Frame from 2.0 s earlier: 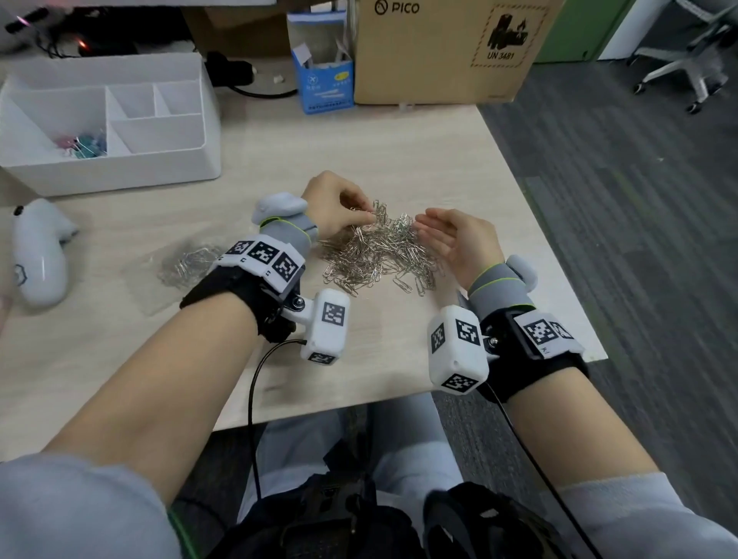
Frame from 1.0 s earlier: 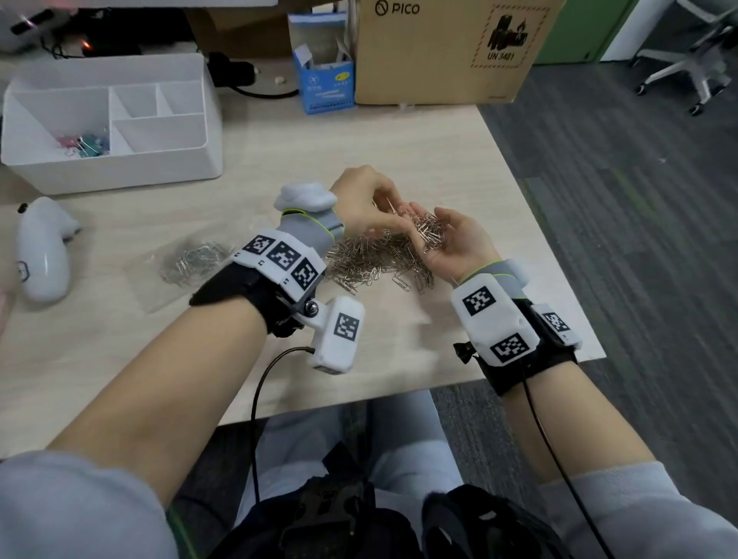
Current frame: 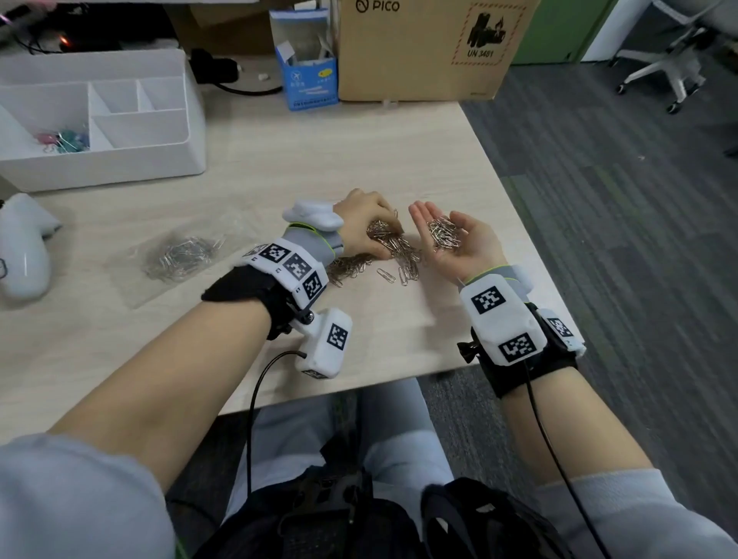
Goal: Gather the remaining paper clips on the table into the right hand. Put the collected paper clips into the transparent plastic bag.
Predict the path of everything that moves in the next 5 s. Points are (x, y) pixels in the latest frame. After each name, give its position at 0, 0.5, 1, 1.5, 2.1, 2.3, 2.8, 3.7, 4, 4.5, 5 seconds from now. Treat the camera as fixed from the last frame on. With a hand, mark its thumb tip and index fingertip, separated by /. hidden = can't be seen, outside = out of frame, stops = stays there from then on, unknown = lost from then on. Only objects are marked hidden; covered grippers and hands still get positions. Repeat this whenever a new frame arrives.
transparent plastic bag: (182, 257) (182, 257) (182, 257) (198, 255) (216, 253) (224, 256) (223, 247) (149, 192) (225, 225) (196, 244) (196, 244)
bunch of silver paper clips: (444, 234) (423, 234) (377, 217) (316, 217) (248, 219) (232, 230) (339, 258) (339, 258) (339, 258) (339, 258) (367, 258)
left hand: (392, 260)/(400, 232) (384, 226)/(382, 210) (384, 223)/(395, 208) (261, 191)/(231, 210) (239, 200)/(234, 222) (246, 197)/(240, 225) (230, 199)/(219, 224) (106, 96)/(104, 146) (219, 184)/(216, 214) (351, 208)/(355, 187) (378, 227)/(375, 202)
right hand: (444, 215)/(425, 203) (424, 217)/(400, 209) (377, 202)/(365, 188) (325, 204)/(295, 195) (270, 204)/(238, 203) (256, 208)/(229, 213) (259, 174)/(241, 218) (176, 207)/(148, 214) (259, 243)/(241, 239) (405, 222)/(408, 200) (376, 233)/(374, 220)

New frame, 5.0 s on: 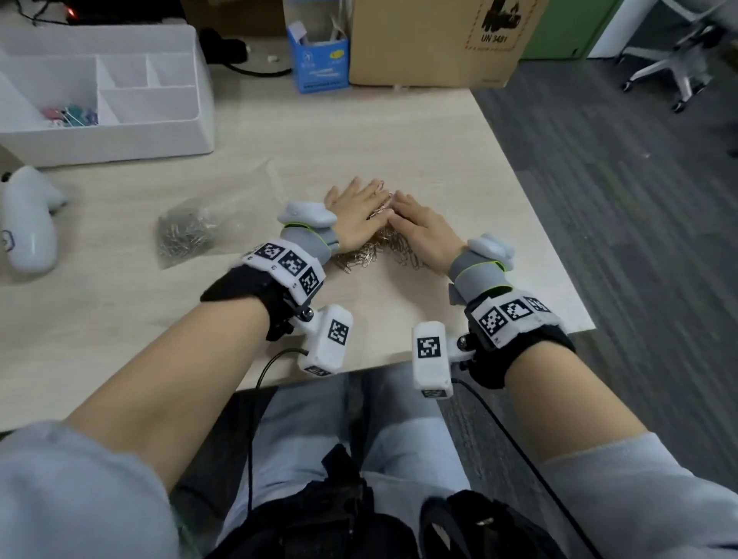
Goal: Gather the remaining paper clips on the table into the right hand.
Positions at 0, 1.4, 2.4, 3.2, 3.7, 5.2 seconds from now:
transparent plastic bag: (208, 225) (208, 225) (208, 225) (208, 225) (208, 225) (268, 216)
bunch of silver paper clips: (383, 236) (382, 224) (409, 218) (421, 223) (408, 213) (333, 196)
left hand: (390, 211)/(386, 187) (372, 226)/(367, 213) (408, 248)/(403, 203) (395, 204)/(392, 196) (417, 217)/(422, 205) (280, 174)/(267, 191)
right hand: (388, 217)/(385, 205) (420, 216)/(415, 219) (430, 195)/(419, 194) (433, 202)/(411, 201) (402, 197)/(395, 185) (331, 181)/(303, 172)

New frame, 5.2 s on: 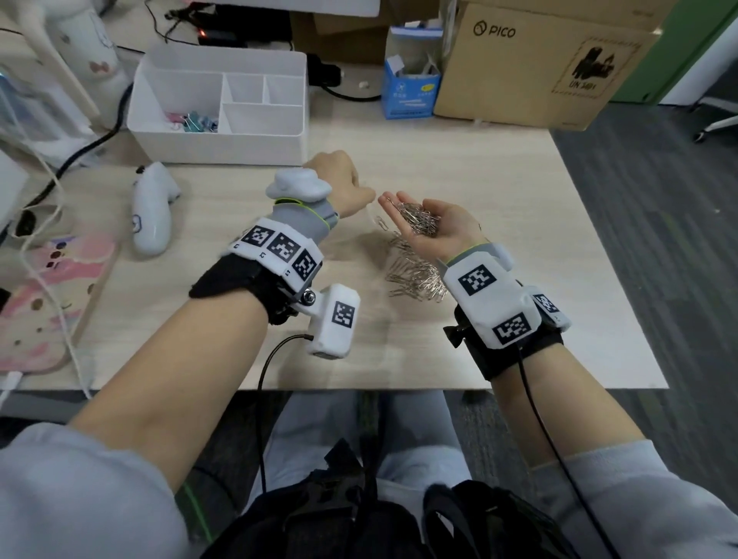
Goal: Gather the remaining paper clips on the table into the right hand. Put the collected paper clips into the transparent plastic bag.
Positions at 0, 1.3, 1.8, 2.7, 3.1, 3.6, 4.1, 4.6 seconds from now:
transparent plastic bag: (349, 228) (314, 229) (288, 234) (300, 234) (318, 230) (294, 238) stops
bunch of silver paper clips: (419, 219) (417, 263) (417, 263) (417, 263) (417, 263) (417, 263) (450, 266) (446, 269)
left hand: (371, 193)/(354, 206) (345, 170)/(339, 198) (294, 176)/(295, 205) (323, 177)/(315, 209) (335, 174)/(331, 206) (420, 208)/(424, 202) (450, 259)/(432, 227) (429, 292)/(422, 244)
right hand: (416, 204)/(394, 193) (387, 177)/(362, 177) (307, 276)/(300, 267) (342, 201)/(348, 207) (379, 197)/(372, 203) (473, 234)/(481, 220) (464, 269)/(455, 249) (471, 302)/(483, 272)

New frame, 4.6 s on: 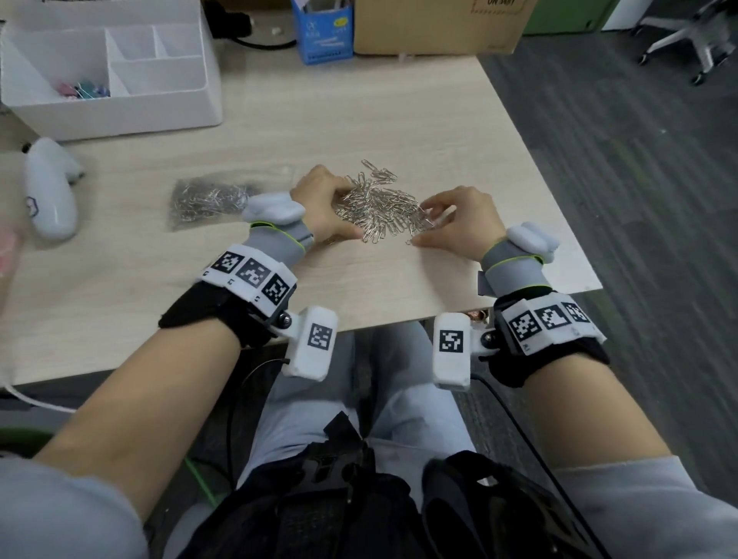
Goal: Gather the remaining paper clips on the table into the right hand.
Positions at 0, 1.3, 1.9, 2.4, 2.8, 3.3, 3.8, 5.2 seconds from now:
transparent plastic bag: (219, 199) (219, 199) (219, 199) (219, 199) (219, 199) (219, 199) (219, 199) (241, 193)
bunch of silver paper clips: (378, 207) (376, 207) (411, 171) (443, 183) (442, 190) (413, 181) (385, 165) (265, 153)
left hand: (366, 235)/(354, 188) (390, 186)/(383, 175) (427, 168)/(426, 160) (401, 230)/(402, 178) (397, 207)/(397, 191) (411, 173)/(407, 153) (377, 132)/(378, 116) (258, 143)/(250, 160)
right hand: (410, 238)/(419, 207) (437, 170)/(418, 173) (412, 152)/(397, 142) (443, 165)/(427, 159) (455, 171)/(427, 167) (423, 161)/(398, 163) (388, 151)/(362, 143) (292, 106)/(250, 157)

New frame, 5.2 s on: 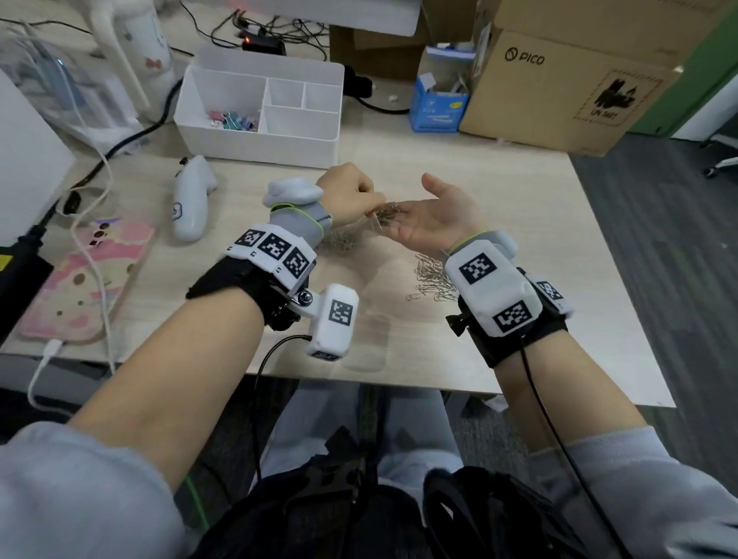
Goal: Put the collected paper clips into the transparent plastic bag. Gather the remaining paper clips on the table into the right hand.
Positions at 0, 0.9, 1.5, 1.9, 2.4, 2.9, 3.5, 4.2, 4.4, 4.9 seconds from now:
transparent plastic bag: (347, 236) (347, 187) (349, 240) (326, 246) stops
bunch of silver paper clips: (390, 214) (442, 286) (442, 286) (442, 286) (468, 289) (474, 292) (481, 290) (477, 286) (503, 272) (542, 287)
left hand: (380, 202)/(372, 215) (345, 126)/(337, 149) (380, 199)/(379, 217) (470, 239)/(474, 222) (463, 318)/(455, 259) (452, 298)/(460, 265) (475, 301)/(476, 269) (476, 265)/(477, 259) (508, 267)/(514, 259) (518, 244)/(530, 242)
right hand: (417, 177)/(367, 209) (397, 204)/(376, 205) (409, 228)/(395, 223) (496, 251)/(487, 234) (481, 289)/(478, 271) (482, 299)/(483, 287) (501, 278)/(492, 265) (515, 264)/(498, 261) (509, 256)/(493, 253) (526, 260)/(512, 253)

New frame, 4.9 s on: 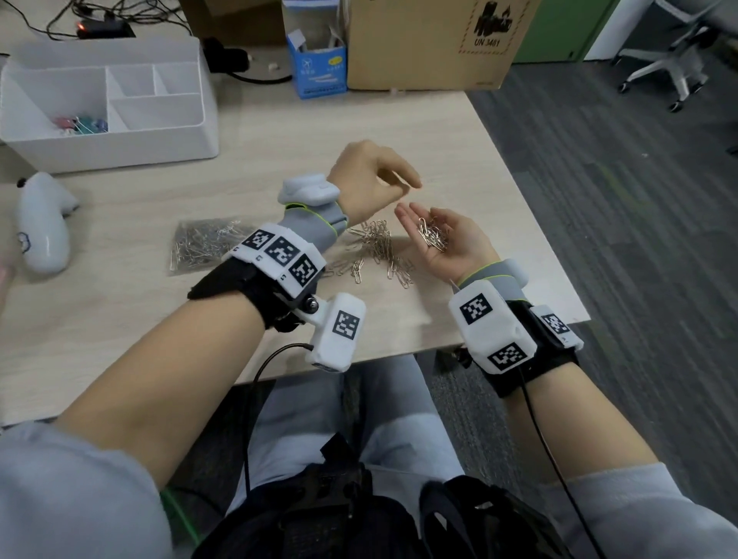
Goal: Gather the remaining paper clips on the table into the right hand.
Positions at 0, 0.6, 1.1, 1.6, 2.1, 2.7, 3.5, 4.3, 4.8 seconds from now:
bunch of silver paper clips: (431, 234) (448, 249) (439, 245) (422, 237) (423, 241) (430, 253) (414, 251) (455, 260) (422, 258)
left hand: (406, 194)/(420, 190) (391, 253)/(387, 242) (394, 224)/(388, 215) (429, 225)/(434, 210) (374, 286)/(369, 230) (377, 247)/(371, 237) (425, 229)/(420, 221) (403, 272)/(398, 260) (362, 276)/(366, 244)
right hand: (426, 209)/(408, 205) (442, 223)/(424, 217) (434, 221)/(413, 217) (411, 211)/(402, 202) (420, 218)/(398, 213) (426, 228)/(404, 223) (406, 224)/(394, 217) (451, 231)/(430, 225) (423, 228)/(399, 223)

